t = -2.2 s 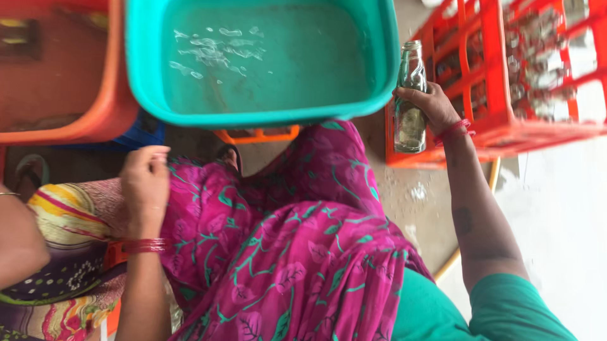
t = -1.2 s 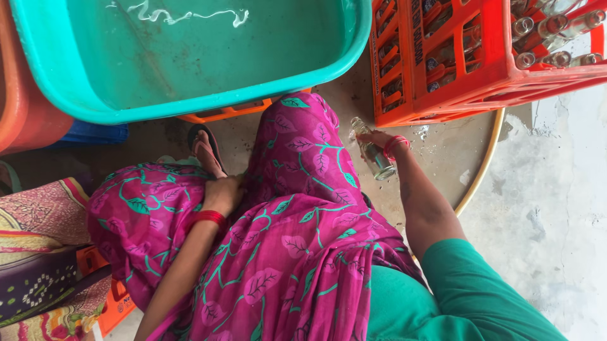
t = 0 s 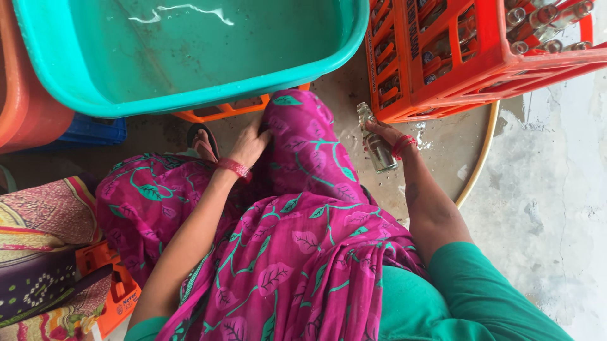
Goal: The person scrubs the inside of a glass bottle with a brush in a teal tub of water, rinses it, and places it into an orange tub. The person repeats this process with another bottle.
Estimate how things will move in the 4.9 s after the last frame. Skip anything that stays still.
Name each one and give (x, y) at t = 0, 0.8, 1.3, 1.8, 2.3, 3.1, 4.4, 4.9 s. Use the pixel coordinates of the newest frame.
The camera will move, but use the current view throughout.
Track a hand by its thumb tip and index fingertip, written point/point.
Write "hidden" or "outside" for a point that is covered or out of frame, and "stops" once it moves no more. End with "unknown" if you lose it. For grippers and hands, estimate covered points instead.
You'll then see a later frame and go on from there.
clear glass bottle with yellow label: (377, 138) (366, 142) (373, 154) (375, 154) (372, 159) (368, 158) (373, 164) (369, 131)
left hand: (268, 129)/(263, 108) (250, 203)/(233, 166) (235, 206)/(227, 192) (253, 199)/(252, 186) (107, 171)/(101, 161) (115, 182)/(106, 176) (119, 181)/(112, 175) (123, 181)/(117, 176)
right hand: (369, 122)/(365, 129) (360, 125)/(355, 130) (366, 137)/(366, 141) (366, 137)/(365, 144) (362, 140)/(362, 145) (355, 139)/(357, 142) (357, 147)/(359, 149) (365, 123)/(366, 116)

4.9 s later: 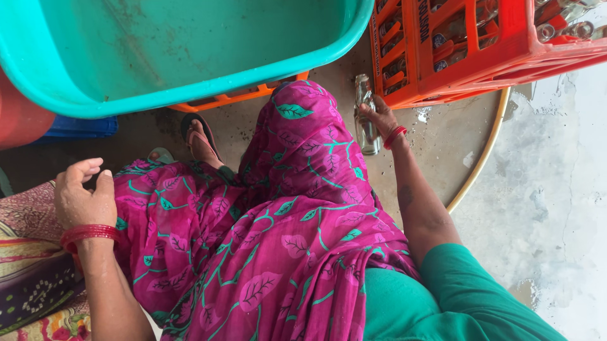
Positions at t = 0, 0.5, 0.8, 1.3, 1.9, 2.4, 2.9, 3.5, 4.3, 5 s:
clear glass bottle with yellow label: (366, 116) (371, 119) (374, 137) (376, 73) outside outside (3, 26) (46, 14) (91, 17) (96, 26)
white bristle bottle brush with wire handle: (131, 44) (131, 44) (131, 44) (131, 44) (131, 44) hidden hidden (238, 13) (250, 13) outside
left hand: (107, 178)/(99, 172) (106, 177)/(100, 171) (106, 175)/(99, 169) (88, 144)/(76, 129) (149, 17)/(181, 4) outside outside outside (22, 17)/(58, 17) (37, 22)/(62, 27)
right hand: (362, 108)/(363, 100) (365, 101)/(361, 106) (363, 116)/(362, 129) (385, 78)/(375, 44) outside outside (174, 92)/(166, 78) (260, 26)/(257, 2) (260, 28)/(246, 21) (195, 2)/outside

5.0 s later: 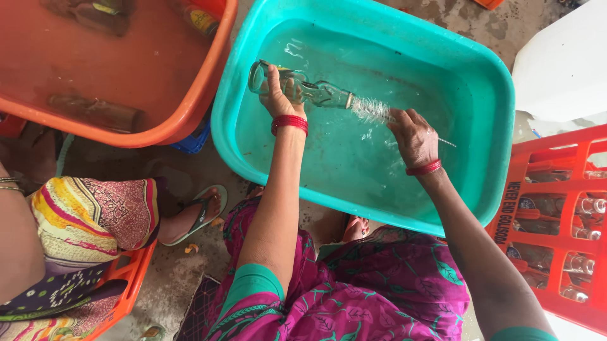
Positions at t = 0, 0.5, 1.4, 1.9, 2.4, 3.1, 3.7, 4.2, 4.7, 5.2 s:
clear glass bottle with yellow label: (300, 88) (304, 84) (303, 88) (312, 81) (302, 88) (314, 80) (305, 85) (304, 81) (302, 81) (300, 71)
white bristle bottle brush with wire handle: (398, 120) (401, 123) (384, 140) (379, 149) (384, 145) (388, 138) (385, 147) (392, 138) (393, 141) (386, 140)
left hand: (270, 66)/(273, 72) (275, 67)/(274, 69) (294, 55)/(285, 60) (297, 62)/(288, 64) (287, 55)/(286, 63) (302, 60)/(290, 66) (293, 54)/(285, 68) (278, 58)/(291, 60) (277, 58)/(307, 64) (276, 45)/(298, 33)
right hand: (389, 124)/(393, 114) (394, 125)/(398, 113) (386, 147)/(386, 132) (373, 152)/(370, 137) (383, 149)/(382, 134) (388, 141)/(390, 128) (386, 152)/(386, 136) (390, 145)/(390, 131) stops

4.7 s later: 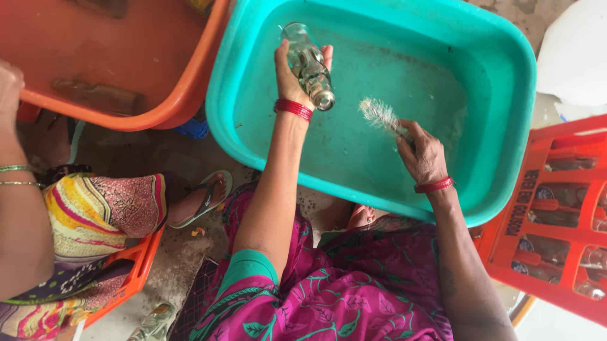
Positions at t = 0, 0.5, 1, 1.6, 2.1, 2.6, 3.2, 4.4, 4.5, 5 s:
clear glass bottle with yellow label: (307, 64) (303, 56) (306, 62) (316, 62) (309, 62) (308, 64) (308, 66) (286, 54) (284, 59) (275, 50)
white bristle bottle brush with wire handle: (402, 133) (402, 130) (401, 131) (398, 135) (398, 129) (393, 142) (388, 148) (380, 136) (378, 137) (368, 136)
left hand: (280, 40)/(313, 46) (275, 27)/(301, 13) (295, 32)/(287, 27) (319, 45)/(277, 39) (303, 44)/(269, 50) (304, 49)/(267, 52) (313, 55)/(280, 51) (264, 43)/(277, 36) (259, 42)/(280, 38) (253, 35)/(268, 20)
right hand: (399, 138)/(400, 122) (399, 135)/(400, 120) (398, 136)/(399, 121) (396, 139)/(396, 123) (396, 137)/(397, 119) (387, 140)/(384, 125) (372, 143)/(366, 131) (395, 159)/(387, 152) (394, 156)/(389, 151) (381, 152)/(374, 153)

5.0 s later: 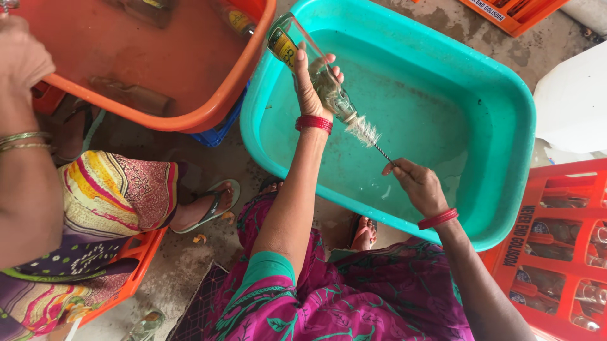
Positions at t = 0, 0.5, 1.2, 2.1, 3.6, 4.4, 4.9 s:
clear glass bottle with yellow label: (311, 69) (315, 73) (353, 95) (354, 90) (335, 87) (340, 87) (330, 85)
white bristle bottle brush with wire handle: (383, 154) (391, 152) (384, 142) (386, 121) (358, 130) (357, 136) (355, 128)
left hand: (298, 53)/(306, 44) (304, 56)/(316, 59) (346, 78)/(348, 80) (320, 63)/(322, 53) (317, 55)/(335, 47) (335, 56)/(325, 38) (333, 55)/(289, 39)
right hand: (394, 169)/(387, 170) (397, 162)/(395, 162) (391, 148)/(386, 150) (424, 154)/(420, 159) (380, 168)/(377, 179) (369, 168)/(369, 183) (377, 157)/(377, 159)

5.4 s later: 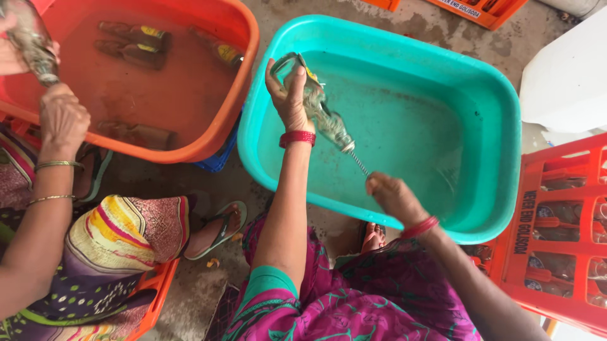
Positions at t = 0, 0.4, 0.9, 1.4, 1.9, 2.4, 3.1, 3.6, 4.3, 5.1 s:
clear glass bottle with yellow label: (312, 102) (320, 96) (336, 97) (367, 94) (365, 96) (349, 90) (329, 97) (326, 82) (324, 86) (316, 93)
white bristle bottle brush with wire handle: (343, 142) (355, 136) (382, 118) (404, 104) (397, 102) (391, 101) (365, 136) (366, 114) (350, 102) (343, 122)
left hand: (301, 69)/(274, 60) (308, 66)/(275, 54) (305, 72)/(302, 69) (334, 80)/(330, 80) (332, 81)/(338, 79) (314, 75)/(311, 73) (287, 77)/(298, 66) (288, 74)/(314, 59) (289, 82)/(296, 70) (290, 75)/(283, 72)
right hand: (375, 180)/(376, 188) (395, 172)/(396, 172) (433, 132)/(423, 134) (444, 114)/(446, 112) (434, 109)/(430, 112) (439, 114)/(438, 122) (385, 152)/(375, 167) (374, 125)/(384, 128) (366, 108)/(372, 107) (362, 132)/(357, 147)

